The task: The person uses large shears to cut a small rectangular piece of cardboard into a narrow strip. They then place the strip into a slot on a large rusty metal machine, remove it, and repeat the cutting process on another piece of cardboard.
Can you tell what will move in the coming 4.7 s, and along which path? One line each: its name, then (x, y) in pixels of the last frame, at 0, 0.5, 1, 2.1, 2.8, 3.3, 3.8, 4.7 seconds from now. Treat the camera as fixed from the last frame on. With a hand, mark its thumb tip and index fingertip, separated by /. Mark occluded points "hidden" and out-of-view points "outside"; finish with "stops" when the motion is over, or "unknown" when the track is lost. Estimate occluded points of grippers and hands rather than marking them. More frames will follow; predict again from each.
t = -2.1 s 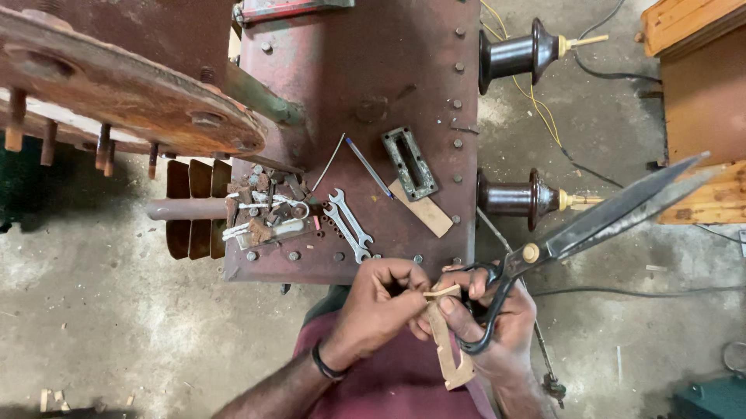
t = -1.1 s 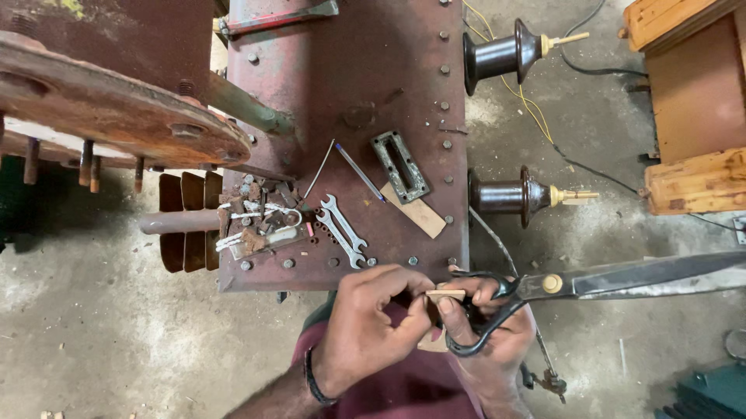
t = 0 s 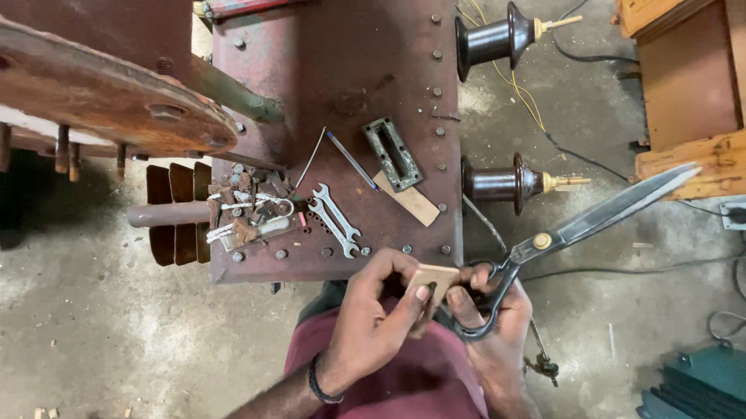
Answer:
large black-handled shears: (542, 241) (438, 293) (435, 289) (434, 291) (437, 292) (432, 296) (436, 288) (428, 291)
slotted cardboard gasket: (428, 297) (392, 254) (389, 258) (389, 260) (391, 268) (388, 273) (382, 282) (389, 296)
left hand: (425, 285)/(416, 282) (401, 253)/(407, 246) (402, 260)/(401, 262) (403, 264)/(400, 270) (403, 272)/(404, 276) (400, 267)/(404, 271) (403, 252)/(404, 254) (397, 258)/(398, 263)
right hand: (455, 294)/(474, 283) (470, 394)/(434, 319) (454, 383)/(435, 329) (470, 384)/(456, 318) (458, 387)/(467, 345) (438, 382)/(442, 342) (442, 381)/(448, 339) (438, 386)/(423, 319)

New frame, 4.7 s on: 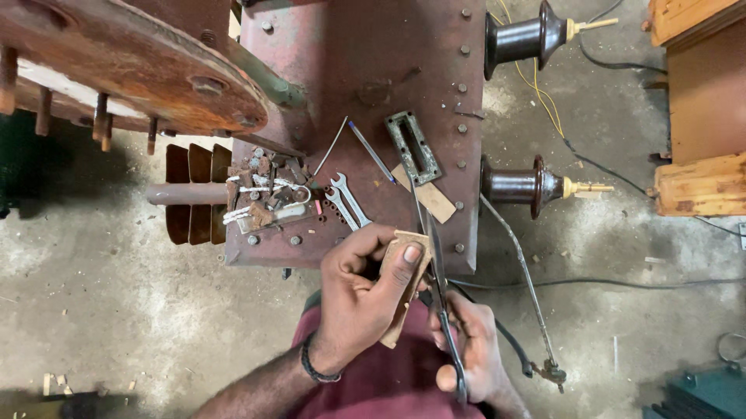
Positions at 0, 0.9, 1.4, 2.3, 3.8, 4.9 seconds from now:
large black-handled shears: (439, 284) (448, 289) (454, 283) (542, 208) (429, 285) (434, 283)
slotted cardboard gasket: (403, 286) (400, 280) (382, 234) (402, 227) (352, 210) (363, 207)
left hand: (414, 249)/(413, 254) (424, 252)/(422, 261) (392, 247)/(372, 245) (416, 284)/(390, 255) (392, 234)/(399, 245) (399, 239)/(403, 255)
right hand: (449, 378)/(432, 312) (455, 375)/(456, 333) (493, 375)/(459, 325) (457, 263)/(483, 259) (451, 374)/(428, 321) (430, 362)/(447, 338)

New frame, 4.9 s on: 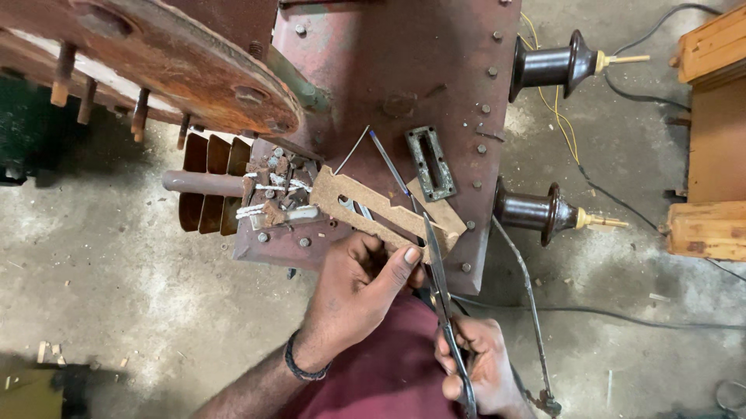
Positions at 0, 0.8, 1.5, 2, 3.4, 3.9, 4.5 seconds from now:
large black-handled shears: (441, 297) (438, 297) (434, 291) (498, 263) (533, 231) (551, 224) (553, 202)
slotted cardboard gasket: (379, 216) (375, 224) (376, 215) (361, 205) (445, 276) (464, 243) (486, 220)
left hand: (412, 252)/(414, 268) (416, 265)/(409, 268) (409, 261)/(401, 276) (396, 255)/(389, 260) (442, 304)/(438, 281) (461, 291)/(467, 271) (480, 274)/(476, 261)
right hand: (430, 377)/(448, 353) (462, 395)/(441, 348) (440, 370)/(447, 348) (482, 345)/(474, 310) (453, 298)/(478, 286) (470, 289)/(497, 276) (491, 276)/(509, 258)

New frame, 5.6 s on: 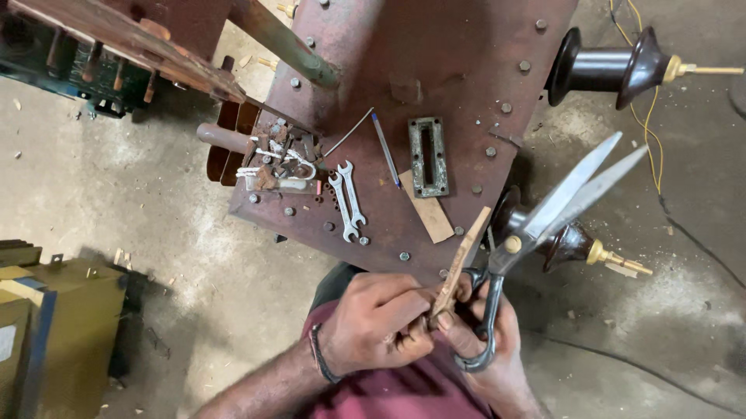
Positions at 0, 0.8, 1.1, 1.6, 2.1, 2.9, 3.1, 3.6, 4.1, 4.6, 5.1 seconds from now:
large black-handled shears: (513, 244) (281, 223) (166, 174) (145, 159) (105, 152) (114, 199) outside stops
slotted cardboard gasket: (460, 263) (388, 266) (324, 238) (224, 209) (233, 225) (184, 184) (176, 180) (117, 141) (96, 112) (103, 112) (115, 99)
left hand: (421, 322)/(430, 303) (309, 257)/(328, 237) (287, 232)/(306, 224) (225, 219)/(228, 203) (209, 237)/(210, 230) (159, 212)/(171, 177) (154, 201)/(164, 170) (85, 169)/(81, 152) (75, 128)/(54, 110) (89, 133)/(49, 94) (89, 118)/(62, 92)
right hand: (444, 320)/(452, 292) (383, 312)/(405, 299) (328, 283)/(345, 280) (360, 255)/(387, 249) (371, 242)/(385, 218) (391, 254)/(404, 240) (334, 245)/(351, 232) (142, 160)/(155, 149) (123, 130)/(133, 122) (123, 133)/(145, 128) (148, 123)/(158, 122)

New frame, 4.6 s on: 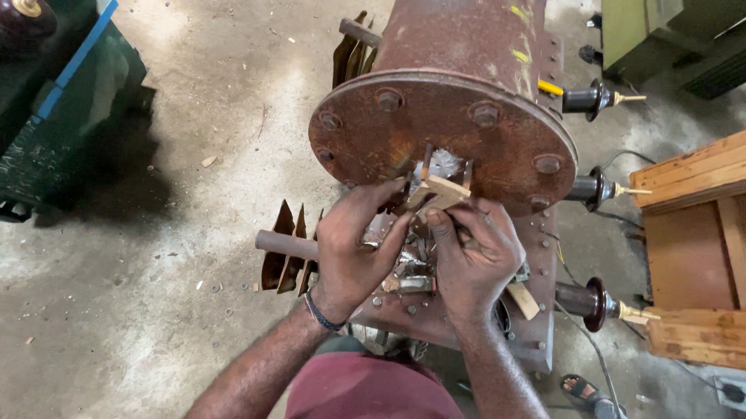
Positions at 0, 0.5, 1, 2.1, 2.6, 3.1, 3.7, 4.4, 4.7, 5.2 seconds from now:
slotted cardboard gasket: (431, 198) (427, 188) (437, 182) (440, 170) (450, 164) (451, 153) (445, 152) stops
left hand: (406, 215)/(398, 183) (396, 202)/(390, 182) (425, 214)/(437, 177) (404, 192)/(420, 156) (447, 171)/(439, 138) (437, 160)/(424, 137) (424, 157)/(419, 148) (427, 174)/(440, 139) (411, 163)/(397, 150) (412, 161)/(394, 159)
right hand: (432, 214)/(444, 210) (432, 206)/(445, 205) (432, 207)/(449, 201) (441, 207)/(450, 201) (458, 177)/(469, 157) (471, 170)/(481, 152) (455, 152)/(468, 138) (473, 212)/(492, 210) (464, 191)/(480, 183) (465, 176)/(483, 180)

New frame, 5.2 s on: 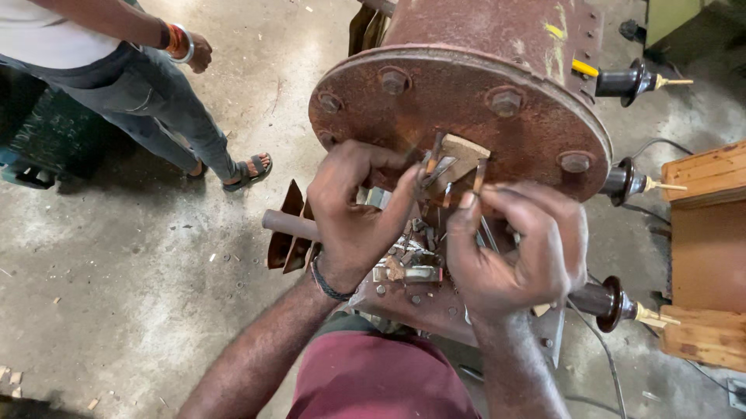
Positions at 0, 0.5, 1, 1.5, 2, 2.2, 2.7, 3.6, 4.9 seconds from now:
slotted cardboard gasket: (452, 163) (456, 168) (463, 171) (464, 186) (453, 177) (453, 175) (449, 171) (446, 160) (458, 177)
left hand: (417, 165)/(398, 162) (415, 191)/(404, 174) (409, 195)/(403, 184) (411, 200)/(406, 190) (404, 212)/(388, 181) (415, 202)/(403, 177) (422, 186)/(408, 170) (402, 179)/(393, 168) (344, 251)/(333, 270)
right hand: (474, 188)/(493, 195) (449, 161)/(468, 158) (452, 178)/(465, 173) (438, 189)/(471, 205) (502, 237)/(530, 253) (480, 233)/(499, 237) (460, 221)/(473, 217) (454, 200)/(537, 170) (512, 295)/(537, 294)

